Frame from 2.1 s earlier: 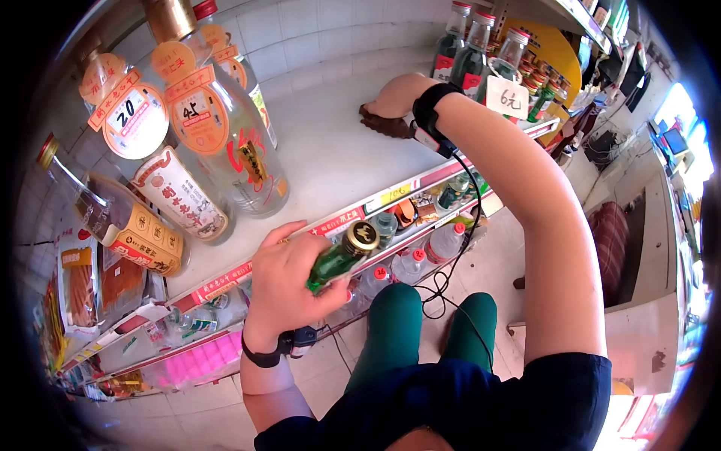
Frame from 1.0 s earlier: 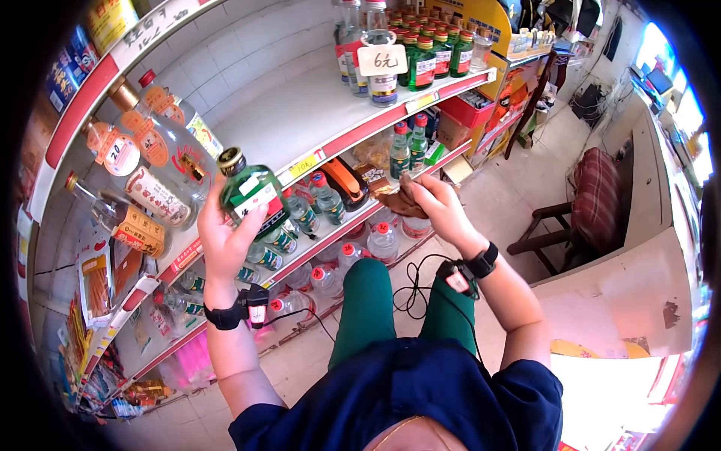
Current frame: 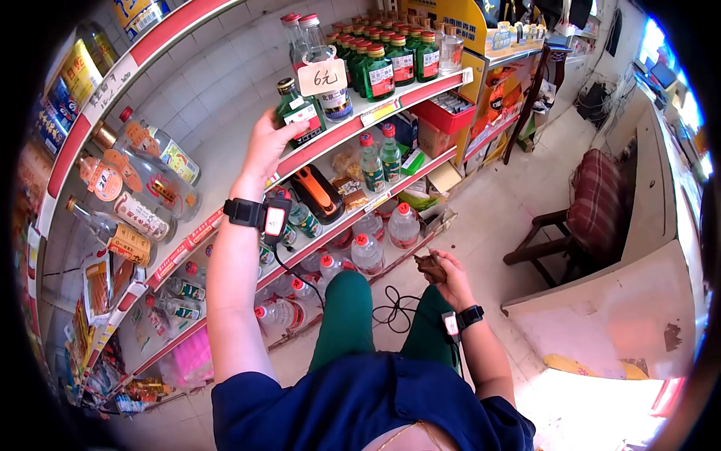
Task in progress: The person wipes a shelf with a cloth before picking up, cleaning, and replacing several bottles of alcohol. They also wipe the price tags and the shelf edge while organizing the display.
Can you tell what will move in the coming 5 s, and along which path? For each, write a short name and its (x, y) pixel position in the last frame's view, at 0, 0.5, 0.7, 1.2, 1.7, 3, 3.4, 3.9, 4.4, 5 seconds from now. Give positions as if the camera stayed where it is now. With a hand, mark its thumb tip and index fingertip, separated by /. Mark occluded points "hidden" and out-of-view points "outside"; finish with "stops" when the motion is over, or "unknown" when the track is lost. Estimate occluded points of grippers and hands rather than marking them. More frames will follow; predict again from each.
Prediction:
clear red-capped bottle with yellow label: (166, 151) (166, 151) (166, 151) (166, 151) (166, 151) (166, 151) (166, 151) (177, 147) (190, 142) (210, 145)
left hand: (305, 121)/(300, 107) (303, 92)/(278, 68) (322, 94)/(307, 63) (306, 100)/(271, 63) (303, 122)/(289, 108) (172, 190)/(145, 179) (187, 135)/(156, 122) (154, 96)/(127, 101) (172, 80)/(166, 72) (179, 92)/(170, 70)
right hand: (439, 255)/(432, 250) (441, 259)/(431, 254) (438, 260)/(429, 255) (437, 262)/(429, 256) (436, 263)/(428, 256) (433, 258)/(426, 257) (430, 256)/(424, 255) (435, 257)/(427, 256) (436, 258)/(428, 257) (425, 253)/(418, 244)

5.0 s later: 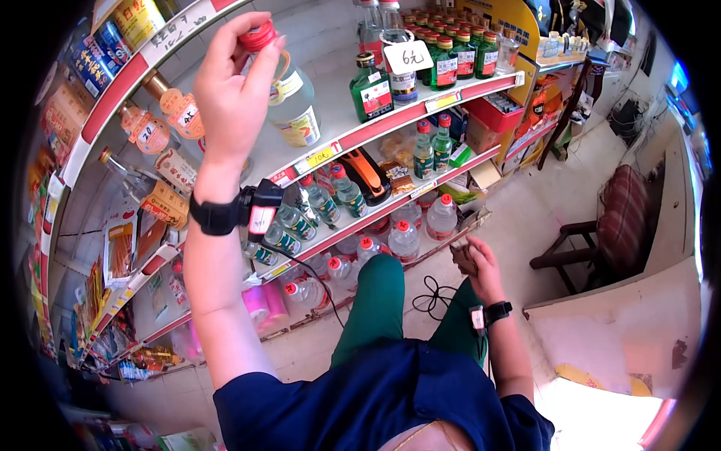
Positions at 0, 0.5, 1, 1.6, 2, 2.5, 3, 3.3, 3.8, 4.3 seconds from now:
brown cloth: (463, 258) (445, 216) (467, 254) (479, 230) (454, 253) (431, 291) (464, 288) (460, 251) (488, 300) (458, 305)
clear red-capped bottle with yellow label: (287, 99) (401, 217) (440, 241) (437, 224) (415, 234) (410, 254) (416, 260) (421, 263) (421, 283) (422, 273)
left hand: (273, 34)/(264, 12) (418, 186)/(424, 142) (459, 227)/(443, 143) (441, 285)/(438, 227) (424, 290)/(439, 235) (410, 324)/(427, 264) (422, 327)/(422, 269) (425, 326)/(417, 267) (412, 326)/(405, 270) (420, 330)/(413, 270)
right hand: (472, 238)/(465, 229) (412, 252)/(431, 194) (427, 268)/(444, 220) (462, 225)/(471, 192) (445, 263)/(453, 228) (445, 294)/(442, 274) (465, 286)/(460, 275) (453, 272)/(453, 262) (481, 263)/(478, 253) (468, 278)/(474, 257)

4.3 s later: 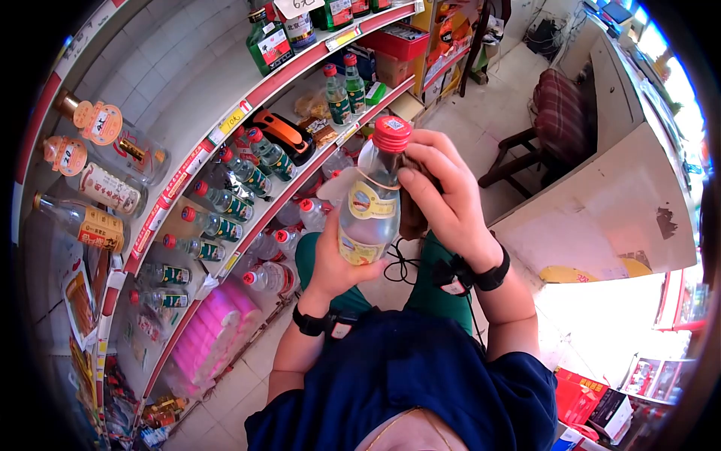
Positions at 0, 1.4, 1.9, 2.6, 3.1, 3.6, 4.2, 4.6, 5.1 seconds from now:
brown cloth: (413, 203) (400, 208) (384, 189) (369, 183) (404, 220) (364, 211) (363, 191) (367, 204) (402, 215)
clear red-capped bottle with yellow label: (370, 209) (361, 213) (354, 199) (349, 201) (359, 220) (328, 213) (338, 194) (330, 188) (361, 204)
left hand: (386, 259)/(356, 199) (371, 281)/(378, 214) (377, 261)/(365, 197) (377, 257)/(357, 200) (353, 294)/(385, 218) (340, 273)/(358, 211) (354, 244)/(368, 188) (350, 243)/(365, 185) (380, 261)/(372, 204)
right hand: (414, 171)/(411, 145) (393, 200)/(388, 165) (395, 220)/(381, 194) (386, 215)/(371, 198) (391, 172)/(368, 148) (372, 243)/(355, 202) (368, 210)/(366, 145) (363, 234)/(373, 162) (387, 225)/(402, 157)

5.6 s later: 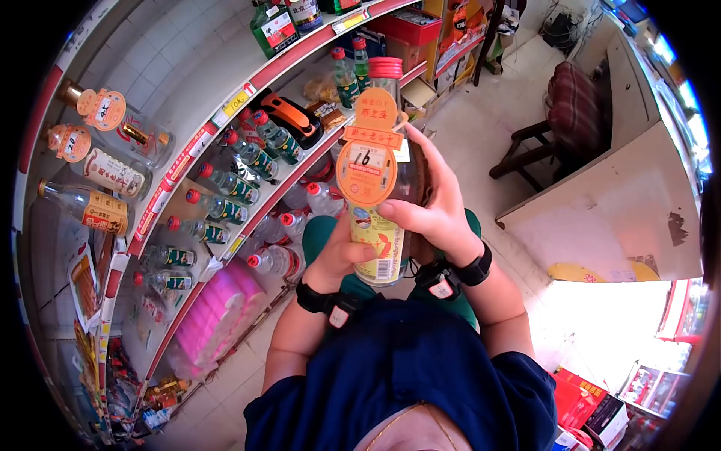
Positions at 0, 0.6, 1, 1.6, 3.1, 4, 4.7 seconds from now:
brown cloth: (419, 186) (360, 167) (363, 160) (395, 194) (345, 226) (367, 196) (357, 214)
clear red-capped bottle with yellow label: (380, 189) (366, 183) (354, 184) (360, 189) (296, 169) (326, 171) (288, 171)
left hand: (373, 246)/(392, 191) (392, 234)/(365, 168) (379, 236)/(358, 175) (369, 247)/(370, 182) (328, 219)/(320, 166) (351, 218)/(343, 169) (294, 203)/(311, 144)
right hand: (385, 205)/(395, 120) (380, 211)/(356, 186) (374, 206)/(355, 182) (391, 198)/(389, 141) (339, 258)/(342, 184) (353, 232)/(362, 153) (347, 263)/(359, 184)

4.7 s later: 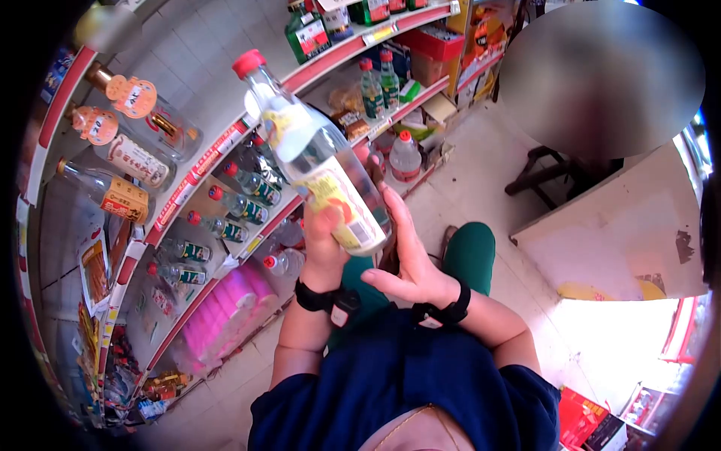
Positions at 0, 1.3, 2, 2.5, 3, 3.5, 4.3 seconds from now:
brown cloth: (383, 214) (403, 250) (380, 226) (423, 233) (434, 226) (422, 233) (410, 249)
clear red-capped bottle with yellow label: (321, 167) (334, 167) (292, 110) (219, 41) (231, 36) stops
left hand: (324, 199)/(340, 144) (378, 218)/(364, 162) (313, 152)/(300, 110) (243, 37)/(226, 38) (261, 42)/(234, 36) (226, 90)/(177, 78) (176, 124)/(131, 131)
right hand: (370, 261)/(386, 185) (408, 197)/(382, 188) (392, 196)/(368, 191) (433, 204)/(414, 200) (438, 206)/(427, 199) (428, 223)/(415, 209) (413, 236)/(402, 223)

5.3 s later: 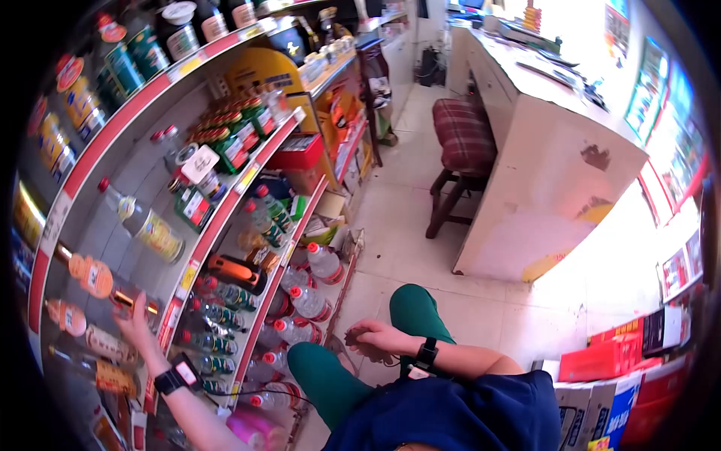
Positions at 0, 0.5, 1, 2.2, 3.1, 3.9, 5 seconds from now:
brown cloth: (366, 344) (370, 339) (369, 323) (356, 282) (349, 315) (321, 303) (330, 305)
clear gold-capped bottle with orange tag: (118, 293) (118, 298) (185, 327) (340, 329) (322, 337) (313, 325) (309, 296)
left hand: (136, 297)/(122, 297) (137, 299)/(127, 286) (220, 350)/(222, 318) (361, 370)/(331, 327) (357, 372)/(341, 325) (348, 375)/(333, 317) (372, 351)/(326, 295)
right hand: (357, 334)/(346, 331) (360, 327)/(349, 324) (370, 313)/(361, 294) (324, 267)/(311, 267) (329, 286)/(314, 279) (317, 304)/(300, 279) (358, 353)/(334, 320)

